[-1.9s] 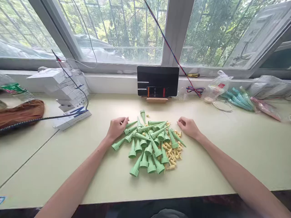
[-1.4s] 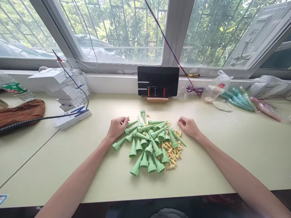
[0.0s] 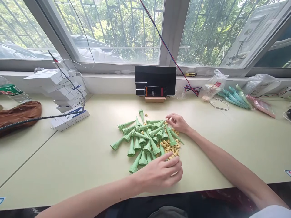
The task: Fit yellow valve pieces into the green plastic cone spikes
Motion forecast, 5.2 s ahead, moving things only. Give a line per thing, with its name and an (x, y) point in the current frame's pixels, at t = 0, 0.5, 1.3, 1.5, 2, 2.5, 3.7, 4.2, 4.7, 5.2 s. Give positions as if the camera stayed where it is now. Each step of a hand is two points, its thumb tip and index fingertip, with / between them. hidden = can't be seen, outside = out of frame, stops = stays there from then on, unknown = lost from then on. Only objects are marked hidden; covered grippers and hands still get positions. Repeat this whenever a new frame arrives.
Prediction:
green plastic cone spike: (145, 127) (145, 127) (157, 127) (158, 126) (158, 126) (157, 109) (158, 111) (158, 110) (158, 109) (157, 111)
small yellow valve piece: hidden hidden hidden hidden hidden hidden (166, 122) (162, 115) stops
left hand: (177, 173)/(180, 171) (171, 155)/(173, 155) (156, 127)/(152, 128) (154, 129)/(153, 131) (154, 130)/(153, 130) (158, 116)/(154, 117) (163, 118)/(159, 122) (163, 117)/(163, 120) (163, 116)/(163, 118) (161, 112)/(160, 118)
right hand: (166, 120)/(165, 119) (166, 121)/(166, 122) (164, 117)/(165, 120) (165, 117)/(165, 120) (165, 117)/(165, 119) (166, 118)/(168, 119) (168, 122)/(169, 124) (163, 116)/(164, 115) (162, 117)/(161, 116) (163, 114)/(165, 115)

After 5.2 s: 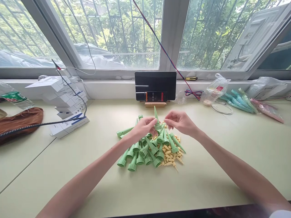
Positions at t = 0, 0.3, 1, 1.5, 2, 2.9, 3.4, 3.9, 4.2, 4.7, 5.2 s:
green plastic cone spike: (157, 118) (157, 118) (156, 118) (153, 124) (149, 126) (149, 128) (145, 126) (140, 125) (146, 133) (157, 158) (149, 152)
small yellow valve piece: (162, 123) (162, 123) (162, 124) (158, 129) (154, 131) (154, 133) hidden hidden hidden (166, 158) (157, 152)
pile of green cone spikes: (145, 148) (145, 148) (145, 148) (143, 148) (141, 148) (141, 148) (141, 148) (145, 145) (144, 140) (141, 138) (139, 135)
pile of yellow valve pieces: (172, 156) (172, 156) (172, 156) (172, 156) (172, 156) (172, 156) (172, 156) (172, 156) (174, 150) (180, 142) (184, 140)
left hand: (162, 119)/(161, 125) (163, 120)/(160, 125) (162, 120)/(158, 126) (157, 128)/(154, 131) (152, 132)/(151, 133) (153, 134)/(152, 135) (151, 131)/(151, 132) (148, 130)/(147, 131) (152, 137)/(151, 141) (160, 159)/(158, 163) (152, 153)/(148, 157)
right hand: (164, 121)/(166, 122) (163, 123)/(164, 123) (163, 123)/(164, 124) (160, 129)/(161, 131) (155, 132)/(155, 133) (155, 133)/(155, 135) (157, 134)/(157, 130) (140, 193)/(127, 183) (149, 175)/(136, 169) (164, 160)/(156, 164) (176, 150)/(169, 150)

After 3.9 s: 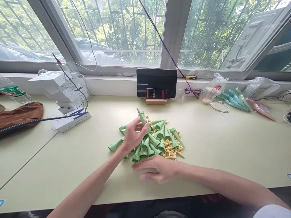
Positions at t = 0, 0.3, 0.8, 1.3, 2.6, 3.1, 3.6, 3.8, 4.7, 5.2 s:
green plastic cone spike: (142, 119) (148, 127) (158, 150) (151, 145) (151, 137) (156, 139) stops
small yellow valve piece: hidden hidden (167, 150) (158, 145) (159, 141) (160, 140) stops
pile of green cone spikes: (146, 139) (145, 134) (142, 132) (141, 129) stops
pile of yellow valve pieces: (172, 149) (174, 143) (180, 136) (184, 134) (188, 135) stops
left hand: (150, 124)/(149, 125) (154, 131)/(153, 134) (161, 152)/(159, 155) (153, 146)/(149, 150) (157, 139)/(156, 143) (159, 137)/(160, 142) (159, 138)/(161, 137) (159, 138)/(161, 137) (161, 141)/(161, 138) (162, 145)/(162, 136)
right hand: (143, 181)/(130, 173) (150, 166)/(138, 160) (165, 153)/(157, 157) (176, 144)/(169, 144) (161, 144)/(157, 142) (163, 141)/(160, 143) (164, 139)/(163, 138) (165, 140)/(163, 139) (164, 139)/(166, 143) (164, 137)/(166, 143)

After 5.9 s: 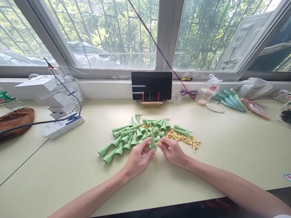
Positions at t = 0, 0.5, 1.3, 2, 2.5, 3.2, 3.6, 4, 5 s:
left hand: (155, 150)/(154, 139) (155, 151)/(154, 140) (157, 151)/(156, 141) (157, 147)/(155, 142) (157, 150)/(155, 142) (157, 149)/(155, 142) (156, 147)/(156, 144) (157, 153)/(157, 145) (156, 147)/(156, 143)
right hand: (159, 144)/(161, 149) (159, 145)/(163, 151) (160, 143)/(165, 152) (160, 143)/(160, 148) (160, 143)/(163, 152) (162, 142)/(162, 149) (160, 145)/(161, 150) (161, 144)/(165, 152) (160, 145)/(160, 147)

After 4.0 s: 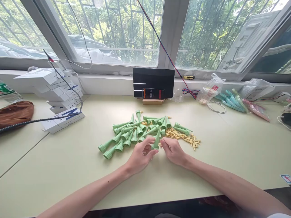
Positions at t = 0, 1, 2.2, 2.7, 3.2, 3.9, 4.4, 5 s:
left hand: (157, 150)/(157, 143) (156, 144)/(156, 140) (155, 143)/(155, 139) (156, 144)/(155, 139) (157, 147)/(157, 142) (157, 147)/(158, 142) stops
right hand: (161, 141)/(165, 149) (160, 142)/(160, 144) (159, 146)/(157, 144) (160, 146)/(159, 145) (161, 146)/(162, 150) (162, 142)/(162, 146) stops

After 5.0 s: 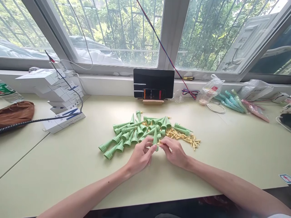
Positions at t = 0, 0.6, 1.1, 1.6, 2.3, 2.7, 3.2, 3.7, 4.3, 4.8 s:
green plastic cone spike: (156, 138) (156, 139) (158, 138) (158, 141) (159, 141) (158, 140) (159, 141) stops
small yellow valve piece: (160, 144) (159, 143) (160, 147) (162, 151) (163, 153) (162, 151) (162, 152) (164, 154) stops
left hand: (157, 145)/(156, 143) (157, 147)/(156, 144) (157, 147)/(159, 142) (160, 151)/(159, 151) (159, 151)/(158, 151) (159, 151)/(159, 150) (159, 151)/(161, 148) (161, 153)/(161, 152) stops
right hand: (161, 145)/(161, 148) (161, 144)/(161, 149) (158, 148)/(163, 152) (160, 149)/(164, 156) (161, 150)/(164, 158) (160, 149)/(164, 157) (160, 149)/(165, 156) (162, 151)/(166, 159) stops

